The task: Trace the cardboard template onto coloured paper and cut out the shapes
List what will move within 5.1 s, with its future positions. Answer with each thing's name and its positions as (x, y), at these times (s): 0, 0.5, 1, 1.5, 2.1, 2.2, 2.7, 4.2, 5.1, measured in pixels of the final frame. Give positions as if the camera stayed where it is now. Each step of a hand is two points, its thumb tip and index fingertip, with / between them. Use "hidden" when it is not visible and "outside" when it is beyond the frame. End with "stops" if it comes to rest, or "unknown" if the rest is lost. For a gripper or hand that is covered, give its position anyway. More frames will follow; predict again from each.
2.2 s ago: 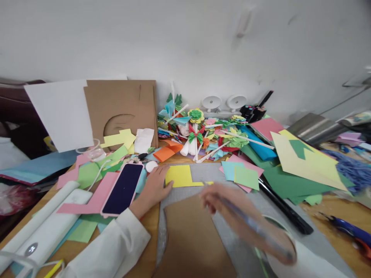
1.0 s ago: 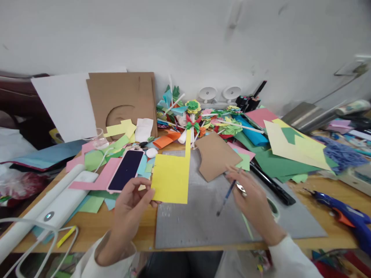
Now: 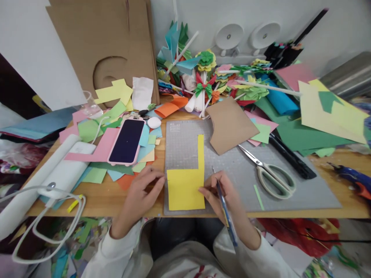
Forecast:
blue pen: (225, 210) (221, 210) (220, 211) (214, 206) (214, 205) (214, 205) (218, 203) (247, 220) (243, 223)
left hand: (162, 178)/(165, 183) (164, 182)/(163, 194) (171, 199)/(163, 189) (172, 199)/(167, 183) (172, 199)/(168, 178) (172, 199)/(172, 181) (174, 204)/(180, 192) (174, 204)/(184, 194) (173, 204)/(184, 194)
right hand: (201, 185)/(213, 188) (200, 187)/(211, 190) (200, 188)/(209, 191) (199, 186)/(205, 190) (198, 186)/(204, 188) (198, 186)/(204, 189) (199, 187)/(205, 187) (200, 203)/(213, 213) (204, 199)/(221, 216)

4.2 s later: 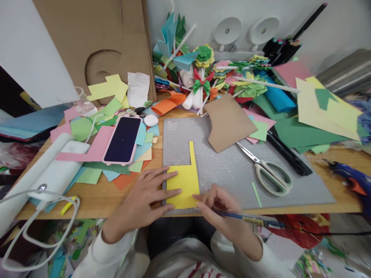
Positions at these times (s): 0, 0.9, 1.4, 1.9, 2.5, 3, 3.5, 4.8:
yellow paper with a narrow tab: (183, 186) (183, 186) (183, 187) (182, 187) (180, 155) (187, 151) (189, 151) (190, 135)
small brown cardboard template: (228, 123) (228, 123) (228, 123) (228, 123) (220, 127) (218, 124) hidden (212, 182)
blue pen: (246, 219) (242, 221) (243, 217) (288, 191) (244, 131) (245, 129) hidden (269, 184)
left hand: (172, 204)/(182, 194) (171, 204)/(182, 193) (171, 204)/(181, 189) (173, 187)/(179, 167) (183, 139)/(190, 134) (188, 128)/(202, 124) (180, 157)/(184, 142) (203, 179)/(210, 160)
right hand: (199, 203)/(211, 212) (203, 198)/(220, 216) (203, 197)/(220, 213) (245, 159)/(237, 160) (239, 119)/(245, 118) (237, 120)/(247, 119) unknown

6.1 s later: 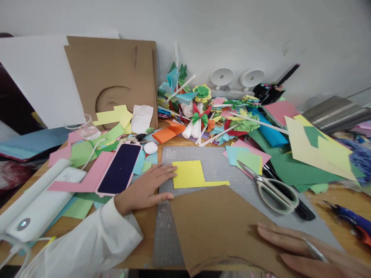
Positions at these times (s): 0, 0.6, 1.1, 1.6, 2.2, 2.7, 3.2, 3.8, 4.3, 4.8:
yellow paper with a narrow tab: (189, 174) (189, 171) (189, 171) (188, 171) (187, 169) (175, 167) stops
blue pen: hidden hidden (265, 233) (242, 196) (243, 193) (250, 156) (194, 162) (192, 166) (192, 166) (216, 164)
left hand: (172, 196)/(178, 176) (181, 244)/(194, 193) (180, 241)/(205, 214) (183, 247)/(205, 213) (182, 251)/(204, 211) (184, 245)/(204, 211) (182, 250)/(204, 211) (182, 249)/(204, 211) (184, 247)/(204, 210) (184, 247)/(203, 209)

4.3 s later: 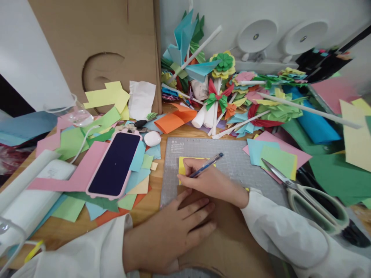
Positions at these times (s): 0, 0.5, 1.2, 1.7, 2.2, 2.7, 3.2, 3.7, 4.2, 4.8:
yellow paper with a narrow tab: (182, 167) (182, 167) (182, 167) (182, 167) (213, 183) (219, 188) stops
small brown cardboard template: (223, 233) (224, 233) (225, 232) (145, 159) (176, 188) (183, 193) (182, 191) stops
blue pen: (204, 167) (237, 166) (251, 164) (288, 189) (239, 208) (237, 211) (286, 180) (245, 170) stops
left hand: (190, 265)/(217, 223) (190, 264)/(216, 222) (188, 259)/(218, 222) (131, 186)/(123, 167) (168, 203)/(154, 179) (178, 197)/(165, 186) (175, 192)/(151, 197) (175, 192)/(153, 197) (177, 193)/(162, 189) (180, 191)/(168, 176)
right hand: (181, 177)/(191, 178) (213, 177)/(222, 178) (222, 174)/(234, 176) (253, 159)/(245, 163) (222, 199)/(216, 184) (219, 203)/(214, 185) (249, 162)/(232, 161) (221, 171)/(220, 171) stops

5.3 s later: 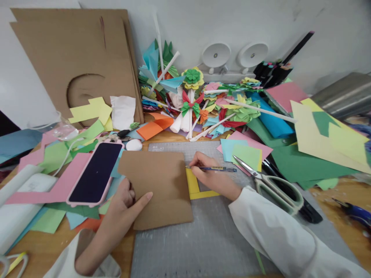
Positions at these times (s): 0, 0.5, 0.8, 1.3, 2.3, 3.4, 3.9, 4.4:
yellow paper with a narrow tab: (193, 185) (193, 185) (193, 185) (193, 185) (193, 185) (193, 185) (178, 186) (229, 180)
small brown cardboard template: (158, 189) (159, 190) (159, 190) (158, 190) (159, 191) (156, 190) (97, 180) (153, 193)
blue pen: (212, 168) (212, 168) (212, 168) (212, 168) (211, 168) (218, 167) (211, 213) (314, 245)
right hand: (195, 168)/(194, 169) (195, 168)/(193, 169) (194, 169)/(193, 169) (195, 168)/(193, 169) (193, 169)/(192, 170) (195, 172)/(192, 174) (205, 203)/(198, 199) (259, 205)/(272, 209)

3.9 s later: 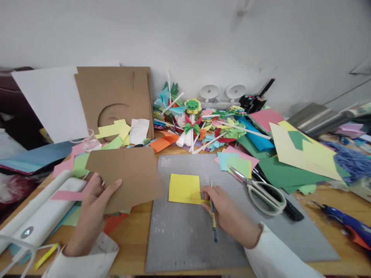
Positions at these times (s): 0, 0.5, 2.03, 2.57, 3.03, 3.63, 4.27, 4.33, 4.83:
yellow paper with a narrow tab: (185, 188) (222, 175) (163, 176) (150, 172) (158, 179) (158, 180) (157, 179) (156, 179) (161, 185)
small brown cardboard template: (126, 178) (166, 192) (180, 199) stops
blue pen: (213, 212) (277, 214) (216, 190) stops
scissors with pale handles: (257, 189) hidden (249, 179) (191, 194) (187, 193) stops
left hand: (125, 180)/(118, 170) (158, 189)/(156, 179) (169, 179)/(171, 183) (158, 173)/(159, 183) (168, 178)/(166, 186) (168, 178)/(166, 187) (165, 179)/(164, 187) (165, 179)/(164, 187) (171, 184)/(171, 191)
right hand: (207, 203)/(201, 199) (242, 192)/(249, 192) (245, 186)/(245, 186) (197, 194)/(190, 210) (195, 198)/(190, 214) (196, 197)/(190, 214) (189, 204)/(190, 215) (188, 204)/(190, 215) (191, 200)/(186, 216)

